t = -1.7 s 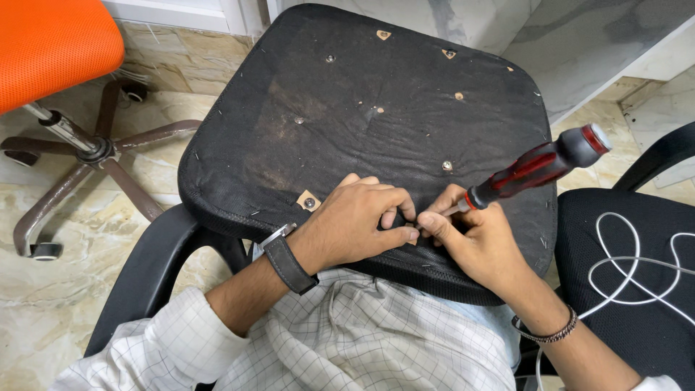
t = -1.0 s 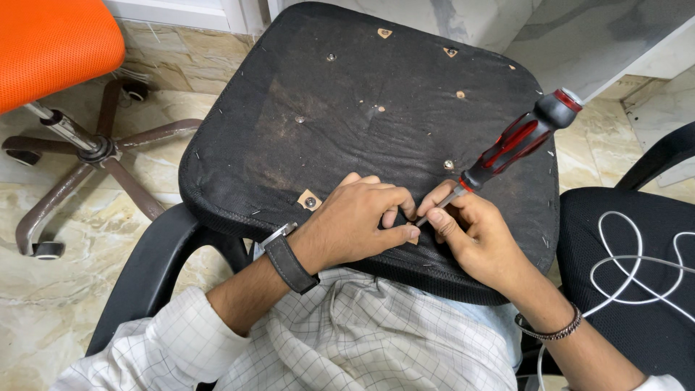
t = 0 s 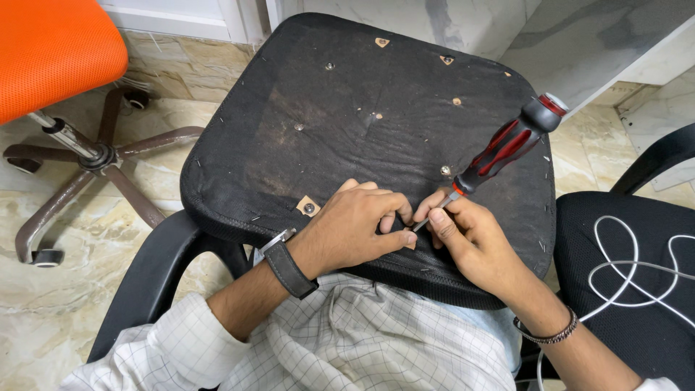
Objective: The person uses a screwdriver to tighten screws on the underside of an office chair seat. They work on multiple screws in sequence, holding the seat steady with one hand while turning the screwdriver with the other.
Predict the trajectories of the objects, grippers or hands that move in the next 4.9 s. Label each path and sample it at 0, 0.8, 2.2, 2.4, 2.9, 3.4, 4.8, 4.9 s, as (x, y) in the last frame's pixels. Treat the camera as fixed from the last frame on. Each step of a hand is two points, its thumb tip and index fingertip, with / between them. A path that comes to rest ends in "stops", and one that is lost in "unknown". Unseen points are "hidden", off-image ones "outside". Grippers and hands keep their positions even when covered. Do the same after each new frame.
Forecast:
red and black screwdriver: (497, 155) (536, 97) (546, 99) (552, 111) (575, 198) (544, 198) (478, 134) (473, 139)
black office chair seat: (371, 153) (367, 150) (362, 149) (357, 163) (369, 185) (373, 187) (374, 197) (371, 194)
left hand: (416, 245)/(403, 228) (393, 219)/(388, 200) (216, 127)/(189, 113) (205, 128)/(186, 110) (223, 72)/(219, 71) (282, 132)/(265, 99) (406, 213)/(397, 205) (404, 212)/(396, 203)
right hand: (432, 211)/(417, 220) (534, 145)/(527, 171) (541, 128)/(533, 137) (549, 147)/(539, 161) (543, 240)/(536, 254) (553, 249)/(540, 276) (419, 178)/(416, 192) (414, 182)/(414, 193)

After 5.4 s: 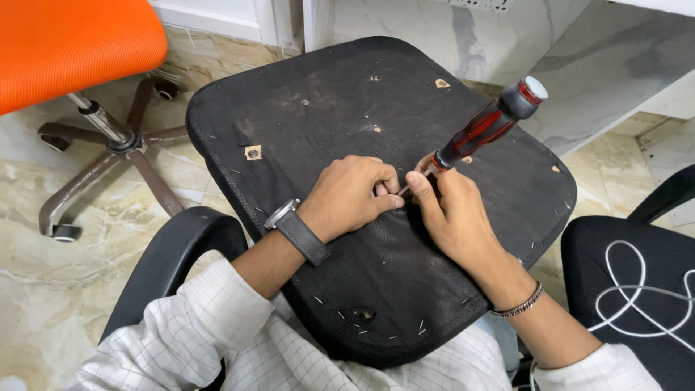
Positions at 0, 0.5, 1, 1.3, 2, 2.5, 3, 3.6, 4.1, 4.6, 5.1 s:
red and black screwdriver: (470, 136) (446, 132) (448, 131) (451, 131) (439, 132) (459, 130) (468, 135) (465, 131) (459, 135) (457, 133) (472, 133)

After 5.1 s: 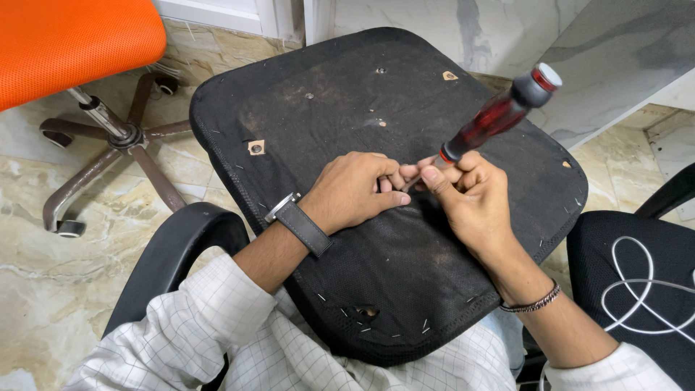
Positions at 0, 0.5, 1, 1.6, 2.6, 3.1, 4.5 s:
red and black screwdriver: (483, 125) (468, 121) (458, 116) (461, 119) (490, 124) (484, 128) (462, 116)
right hand: (427, 168)/(423, 161) (421, 170)/(428, 164) (420, 171)/(416, 162) (413, 173)/(423, 166) stops

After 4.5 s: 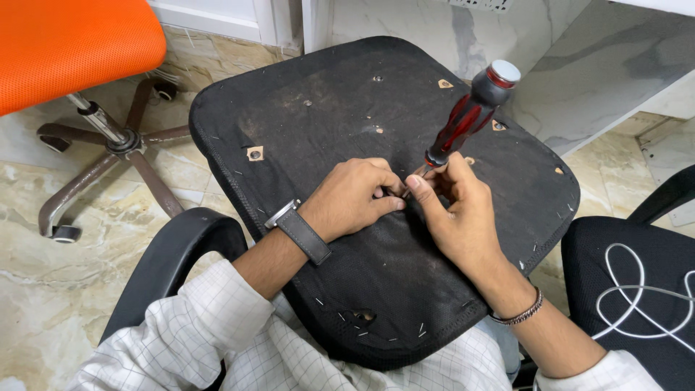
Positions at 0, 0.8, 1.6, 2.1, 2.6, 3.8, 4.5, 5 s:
red and black screwdriver: (458, 126) (458, 129) (456, 128) (468, 135) (466, 136) (472, 133) (445, 133) (456, 127)
right hand: (413, 180)/(423, 179) (410, 184)/(418, 180) (409, 185)/(407, 178) (414, 183)/(409, 177) (412, 184)/(409, 179) (424, 176)/(417, 171) (408, 183)/(411, 175) (410, 184)/(406, 172)

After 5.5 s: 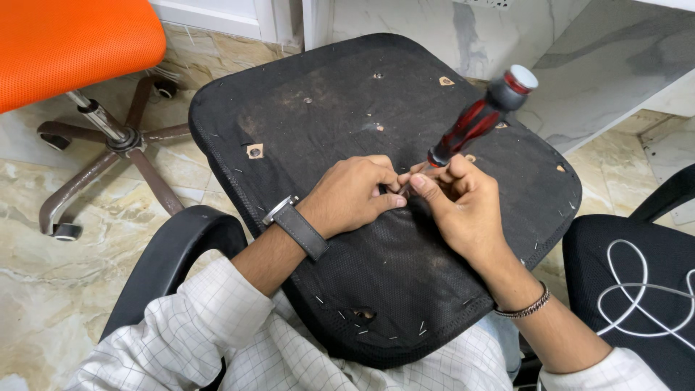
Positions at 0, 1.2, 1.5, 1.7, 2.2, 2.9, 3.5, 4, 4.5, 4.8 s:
red and black screwdriver: (467, 128) (468, 127) (465, 126) (470, 131) (467, 127) (464, 125) (466, 132) (466, 122) (491, 162) (489, 145)
right hand: (415, 178)/(419, 179) (418, 179)/(418, 176) (413, 180)/(418, 178) (416, 180)/(419, 182) (416, 178)/(415, 169) (420, 174)/(418, 166) (413, 179)/(415, 173) (409, 179)/(413, 172) (420, 173)/(414, 182) (426, 168)/(425, 174)

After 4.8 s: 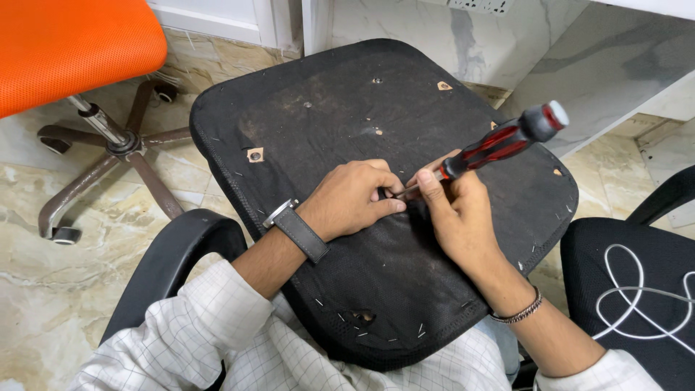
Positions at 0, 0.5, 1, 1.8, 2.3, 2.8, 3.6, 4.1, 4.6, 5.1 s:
red and black screwdriver: (486, 150) (492, 143) (479, 141) (461, 137) (460, 145) (456, 127) (475, 138) (463, 132) (467, 134) (453, 145)
right hand: (424, 173)/(424, 178) (426, 169)/(427, 174) (414, 181)/(424, 181) (415, 183)/(410, 175) (409, 186)/(417, 178) (413, 181)/(413, 167) (419, 179)/(417, 177) (415, 181)/(410, 174) (418, 180)/(409, 172) (407, 187)/(410, 179)

